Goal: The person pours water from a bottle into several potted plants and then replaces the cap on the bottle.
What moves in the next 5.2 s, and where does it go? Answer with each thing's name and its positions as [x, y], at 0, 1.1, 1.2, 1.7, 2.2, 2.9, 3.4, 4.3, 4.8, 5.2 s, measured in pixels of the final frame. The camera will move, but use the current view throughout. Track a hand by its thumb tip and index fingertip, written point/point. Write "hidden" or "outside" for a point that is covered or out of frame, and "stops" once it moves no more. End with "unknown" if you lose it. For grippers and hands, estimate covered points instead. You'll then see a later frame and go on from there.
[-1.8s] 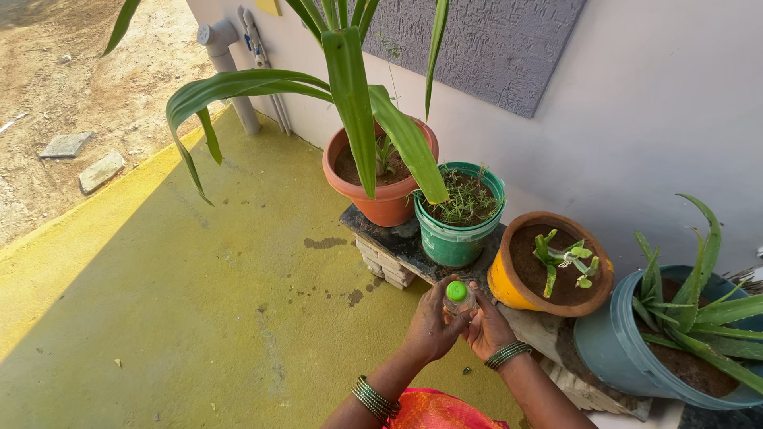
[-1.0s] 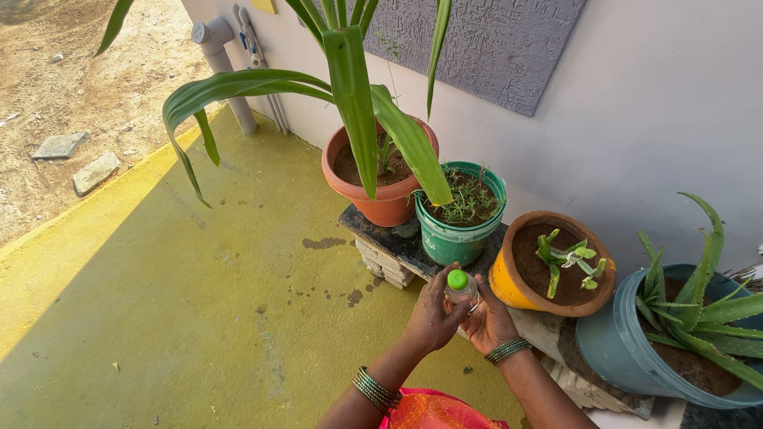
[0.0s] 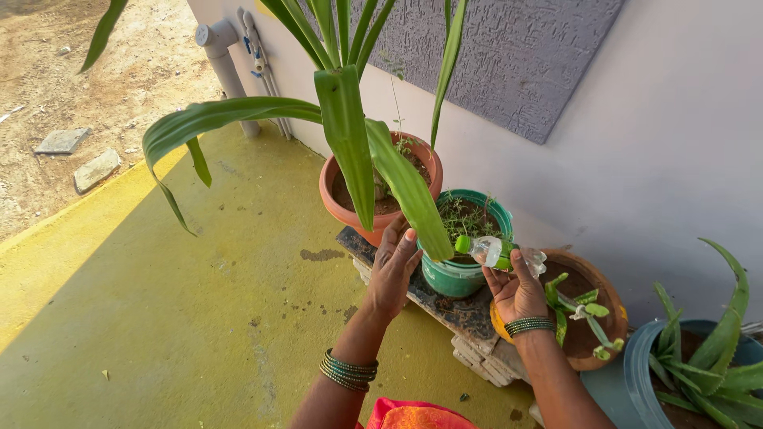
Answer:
small clear plastic bottle with green cap: [503, 255] [487, 172] [499, 180] [543, 214] [514, 212] [512, 181] [515, 180] [494, 168] [503, 181] [494, 179]
left hand: [410, 235]/[409, 212] [407, 230]/[407, 232] [413, 232]/[413, 233] [422, 254]/[426, 255] [414, 255]/[417, 260] [420, 240]/[420, 240] [426, 250]/[423, 250] [427, 226]/[429, 233] [438, 228]/[432, 237] [434, 229]/[428, 240]
right hand: [515, 255]/[509, 250] [477, 171]/[504, 162] [486, 178]/[516, 171] [532, 207]/[567, 208] [504, 207]/[536, 204] [500, 178]/[530, 173] [502, 176]/[534, 172] [481, 165]/[510, 160] [489, 180]/[519, 170] [479, 178]/[508, 167]

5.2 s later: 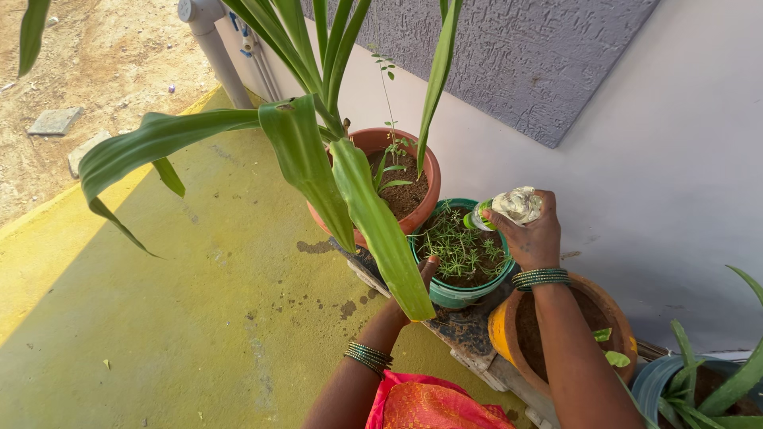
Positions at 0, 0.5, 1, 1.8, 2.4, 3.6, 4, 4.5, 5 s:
small clear plastic bottle with green cap: [504, 211] [515, 201] [540, 204] [544, 223] [545, 224] [499, 208] [532, 227] [533, 229] [543, 229]
left hand: [434, 258]/[429, 262] [425, 269]/[431, 260] [424, 260]/[430, 264] [420, 268]/[426, 271] [420, 263]/[425, 260] [404, 265]/[413, 268] [410, 269]/[423, 264] [416, 274]/[428, 263] [418, 267]/[434, 267]
right hand: [486, 211]/[522, 195] [495, 201]/[540, 185] [516, 202]/[568, 192] [519, 222]/[573, 209] [520, 222]/[575, 213] [475, 210]/[521, 194] [506, 225]/[556, 214] [521, 223]/[554, 218] [534, 224]/[568, 220]

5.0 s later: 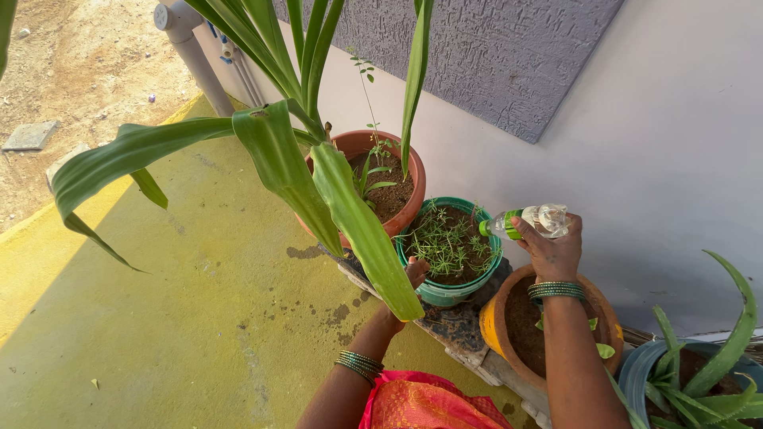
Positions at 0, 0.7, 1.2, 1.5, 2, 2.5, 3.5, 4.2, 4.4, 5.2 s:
small clear plastic bottle with green cap: [527, 223] [524, 215] [511, 202] [505, 201] [529, 209] [540, 219] [493, 230] [484, 207] [495, 206] [541, 229]
left hand: [407, 265]/[424, 264] [414, 263]/[425, 265] [403, 264]/[414, 266] [407, 260]/[414, 266] [405, 259]/[416, 262] [410, 264]/[421, 265] [409, 263]/[421, 264] [394, 287]/[404, 259] [399, 276]/[406, 262] [407, 267]/[416, 265]
right hand: [517, 218]/[551, 213] [509, 212]/[546, 204] [496, 200]/[535, 194] [490, 200]/[529, 192] [512, 204]/[552, 198] [524, 215]/[563, 209] [478, 233]/[511, 218] [467, 208]/[502, 196] [479, 204]/[514, 195] [526, 224]/[567, 219]

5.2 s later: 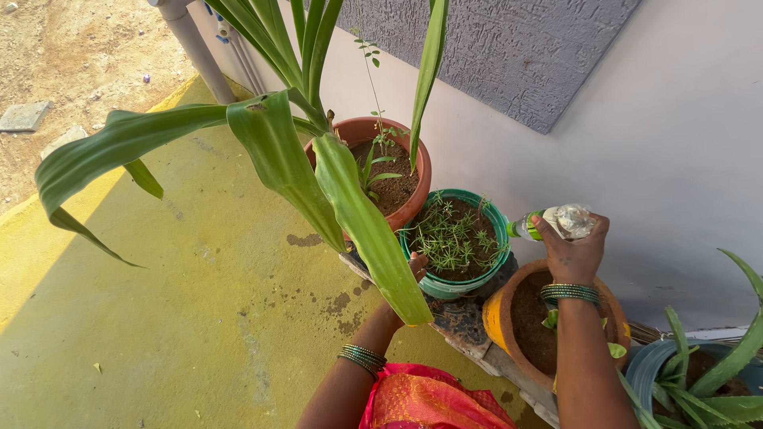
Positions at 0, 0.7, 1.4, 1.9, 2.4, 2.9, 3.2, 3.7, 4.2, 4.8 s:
small clear plastic bottle with green cap: [553, 223] [520, 208] [493, 181] [522, 186] [544, 210] [553, 217] [527, 220] [505, 213] [493, 203] [497, 195]
right hand: [538, 218]/[580, 213] [504, 206]/[542, 199] [476, 181]/[513, 171] [505, 182]/[548, 176] [526, 204]/[568, 200] [535, 209]/[580, 204] [510, 218]/[542, 209] [487, 212]/[518, 200] [477, 202]/[506, 192] [480, 194]/[513, 182]

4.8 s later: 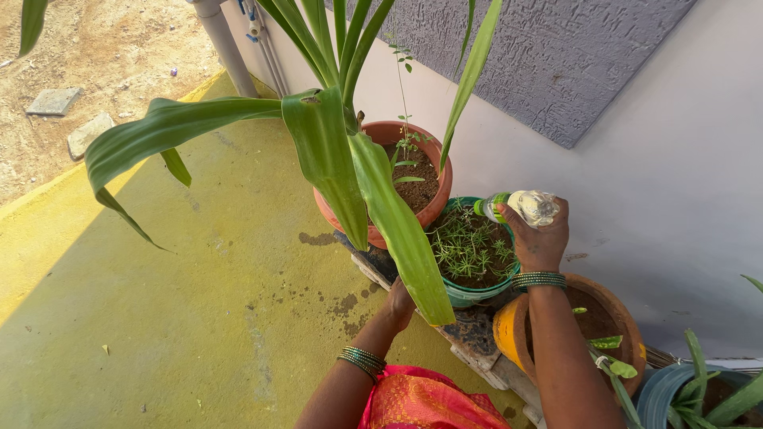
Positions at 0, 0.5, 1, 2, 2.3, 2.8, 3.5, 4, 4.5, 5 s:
small clear plastic bottle with green cap: [520, 209] [526, 206] [563, 223] [529, 246] [551, 245] [556, 243] [534, 235] [538, 221] [555, 222] [554, 228]
left hand: [428, 270]/[432, 268] [420, 270]/[428, 269] [419, 273]/[425, 255] [434, 271]/[444, 271] [436, 273]/[446, 272] [437, 271]/[447, 273] [426, 273]/[436, 273] [415, 291]/[425, 265] [428, 273]/[439, 272] [427, 273]/[439, 271]
right hand: [503, 206]/[536, 196] [508, 203]/[547, 193] [541, 216]/[584, 213] [510, 247]/[546, 233] [526, 245]/[570, 231] [530, 242]/[574, 230] [514, 234]/[553, 223] [519, 220]/[554, 211] [532, 219]/[570, 211] [534, 224]/[572, 216]

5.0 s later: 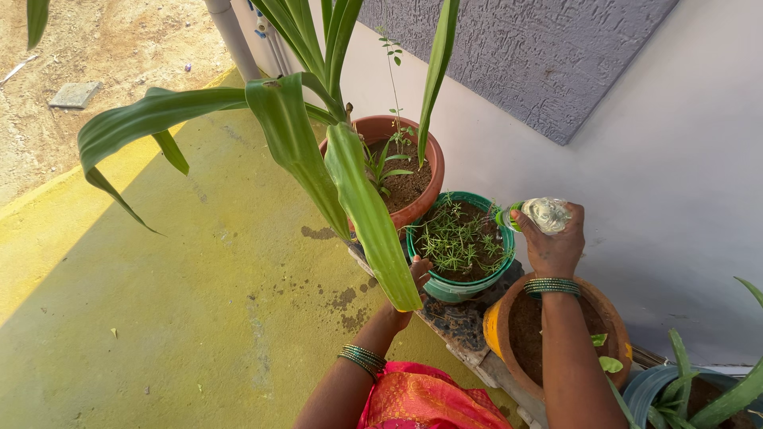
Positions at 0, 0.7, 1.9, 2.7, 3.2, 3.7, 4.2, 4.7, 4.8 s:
small clear plastic bottle with green cap: [535, 217] [499, 203] [539, 199] [488, 201] [488, 182] [526, 186] [516, 216] [461, 217] [461, 219]
left hand: [411, 262]/[426, 261] [406, 261]/[418, 264] [409, 266]/[419, 253] [386, 244]/[403, 248] [393, 241]/[403, 251] [415, 244]/[429, 247] stops
right hand: [515, 212]/[555, 205] [479, 200]/[513, 192] [518, 192]/[561, 188] [467, 197]/[510, 192] [465, 178]/[512, 171] [504, 180]/[548, 175] [493, 211]/[540, 206] [438, 219]/[477, 205] [437, 224]/[480, 208]

